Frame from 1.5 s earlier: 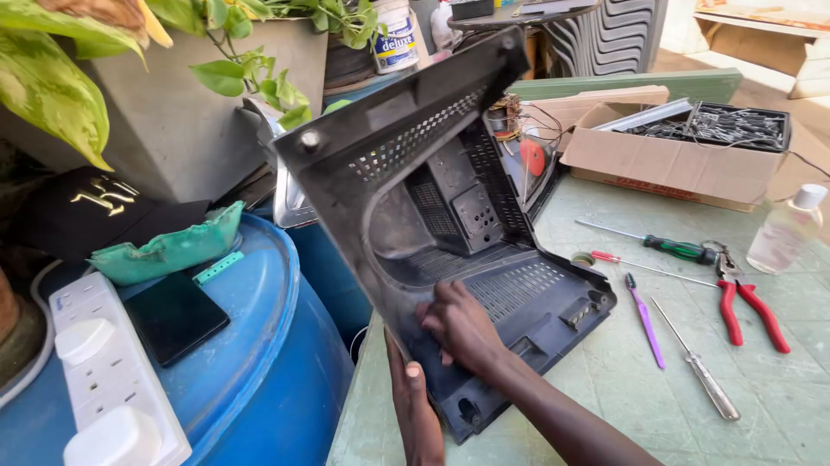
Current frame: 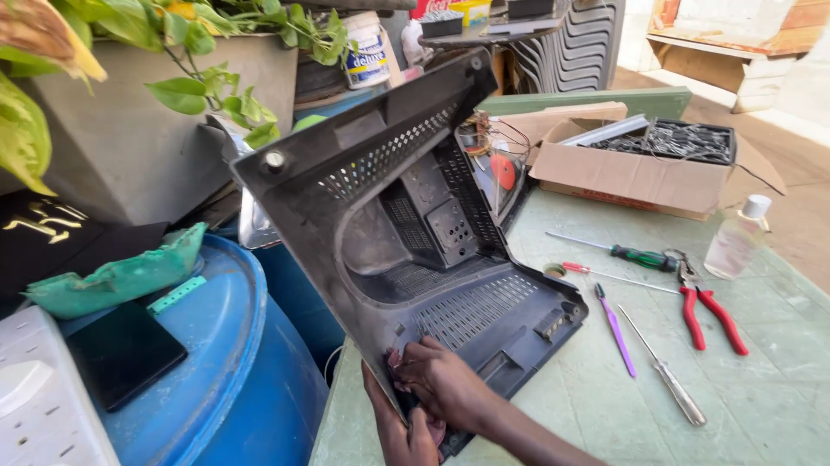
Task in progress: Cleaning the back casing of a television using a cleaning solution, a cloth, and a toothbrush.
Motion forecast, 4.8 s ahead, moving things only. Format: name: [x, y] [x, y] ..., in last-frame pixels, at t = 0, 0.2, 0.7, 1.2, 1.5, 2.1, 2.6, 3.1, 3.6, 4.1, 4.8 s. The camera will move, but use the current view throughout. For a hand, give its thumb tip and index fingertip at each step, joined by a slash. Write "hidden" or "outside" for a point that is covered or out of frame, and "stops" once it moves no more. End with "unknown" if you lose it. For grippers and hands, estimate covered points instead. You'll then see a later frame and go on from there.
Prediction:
black television back casing: [396, 243] [396, 247] [398, 248] [398, 249] [397, 246] [401, 248] [383, 258] [387, 252] [390, 257] stops
reddish-pink cloth: [405, 375] [494, 357] [528, 356] [552, 331] [497, 358] [483, 382] [462, 393] [499, 363] [502, 343] [507, 344] [490, 342]
left hand: [420, 416]/[367, 351] [415, 419]/[363, 351] [414, 417]/[362, 350] [411, 416]/[358, 348] [409, 413]/[357, 351] [409, 417]/[360, 350] [395, 430]/[342, 372] [405, 430]/[349, 366] [391, 423]/[346, 366] [392, 419]/[348, 367] [389, 426]/[345, 365]
right hand: [409, 381]/[405, 375] [481, 329]/[475, 321] [513, 333]/[506, 311] [548, 333]/[527, 314] [508, 379]/[491, 362] [483, 386]/[476, 378] [465, 400]/[460, 391] [507, 370]/[490, 356] [527, 337]/[510, 329] [525, 338]/[514, 337] [492, 363]/[465, 342]

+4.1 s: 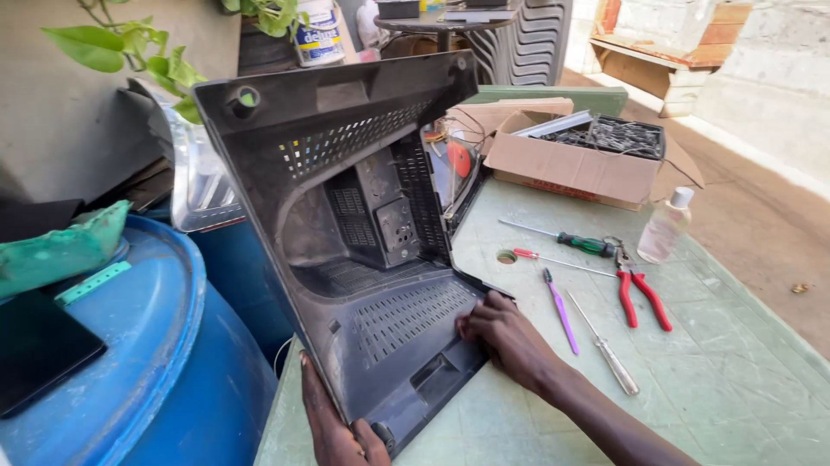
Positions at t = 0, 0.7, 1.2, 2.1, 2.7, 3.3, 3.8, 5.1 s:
reddish-pink cloth: [467, 329] [451, 327] [460, 310] [480, 346] [487, 364] [507, 365] [448, 267] [408, 343]
left hand: [351, 410]/[303, 357] [347, 416]/[300, 356] [353, 415]/[304, 358] [358, 385]/[307, 352] [353, 388]/[302, 359] [352, 409]/[305, 357] [362, 404]/[315, 363] [358, 404]/[315, 355]
right hand: [485, 322]/[474, 321] [452, 348]/[426, 328] [451, 355]/[424, 339] [451, 373]/[446, 366] [490, 357]/[465, 348] [510, 346]/[497, 326] [452, 289]/[445, 277] [405, 327]/[386, 313]

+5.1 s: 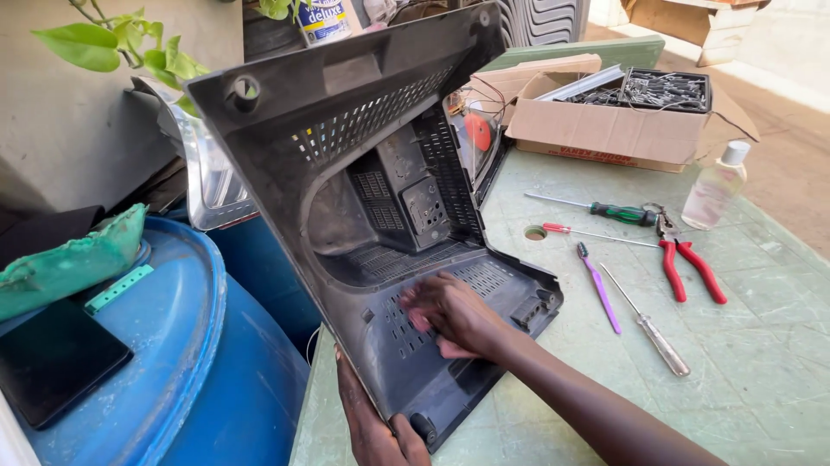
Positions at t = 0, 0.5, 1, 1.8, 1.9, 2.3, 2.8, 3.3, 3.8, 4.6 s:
reddish-pink cloth: [434, 331] [429, 335] [410, 323] [434, 342] [424, 344] [438, 346] [478, 327] [475, 333] [482, 317] [513, 318]
left hand: [387, 395]/[340, 348] [396, 408]/[339, 347] [394, 409]/[341, 349] [402, 405]/[341, 342] [401, 405]/[343, 344] [397, 410]/[340, 346] [388, 403]/[337, 349] [393, 409]/[339, 345] [393, 408]/[344, 338] [384, 404]/[335, 351]
right hand: [430, 315]/[410, 302] [422, 318]/[415, 309] [396, 306]/[387, 296] [418, 349]/[406, 343] [407, 321]/[394, 317] [427, 360]/[407, 346] [452, 285]/[444, 275] [446, 295]/[444, 286] [454, 292]/[445, 291] [512, 285]/[492, 290]

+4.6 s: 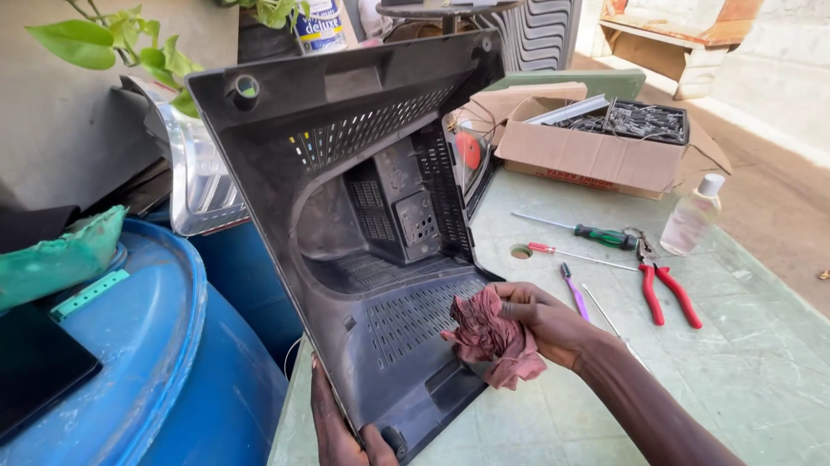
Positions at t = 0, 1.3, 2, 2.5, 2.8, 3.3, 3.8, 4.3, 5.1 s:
black television back casing: [363, 241] [351, 242] [366, 241] [361, 240] [367, 237] [366, 240] [366, 241] [399, 245] [378, 255]
reddish-pink cloth: [493, 337] [469, 342] [504, 340] [484, 325] [442, 287] [441, 290] [467, 300] [485, 305] [473, 319]
left hand: [359, 419]/[313, 362] [350, 418]/[305, 352] [354, 416]/[313, 352] [349, 419]/[308, 350] [353, 416]/[313, 356] [357, 421]/[314, 356] [351, 410]/[312, 353] [353, 411]/[319, 352] [474, 388]/[454, 334]
right hand: [493, 304]/[474, 308] [444, 305]/[451, 306] [464, 300]/[489, 309] [474, 313]/[471, 296] [449, 287]/[444, 281] [439, 291]/[447, 288] [470, 294]/[471, 298] [471, 300]/[488, 304] [472, 313]/[475, 307]

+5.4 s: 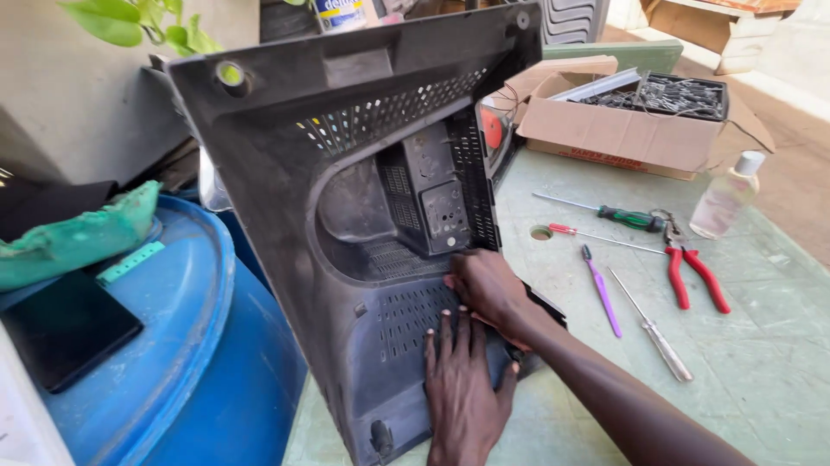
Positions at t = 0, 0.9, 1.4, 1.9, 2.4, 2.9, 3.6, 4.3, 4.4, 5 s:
reddish-pink cloth: [462, 293] [372, 301] [483, 294] [454, 282] [510, 322] [491, 304] [510, 330] [496, 309] [495, 306] [560, 372]
left hand: [513, 367]/[468, 320] [523, 371]/[485, 322] [527, 367]/[465, 307] stops
right hand: [445, 281]/[452, 281] [385, 295]/[379, 296] [488, 276]/[475, 269] [467, 271]/[463, 263] [527, 311]/[528, 307] [496, 306]/[498, 302] [530, 335]/[526, 323] [493, 293]/[504, 278] [497, 291]/[503, 281] [572, 375]/[584, 367]

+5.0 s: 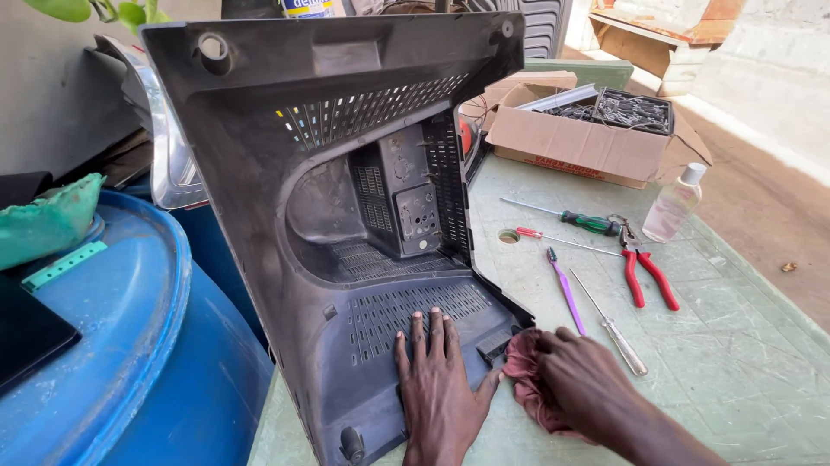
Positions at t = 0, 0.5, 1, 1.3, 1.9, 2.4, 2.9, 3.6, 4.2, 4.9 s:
reddish-pink cloth: [532, 375] [506, 367] [514, 357] [549, 308] [506, 333] [499, 322] [488, 315] [553, 349] [517, 299] [544, 377]
right hand: [543, 378]/[555, 370] [519, 366]/[528, 360] [498, 314]/[489, 300] [535, 277]/[529, 246] [501, 295]/[480, 279] [479, 273]/[470, 266] [478, 271]/[486, 259] [538, 314]/[557, 307] [510, 285]/[514, 284] [547, 364]/[532, 337]

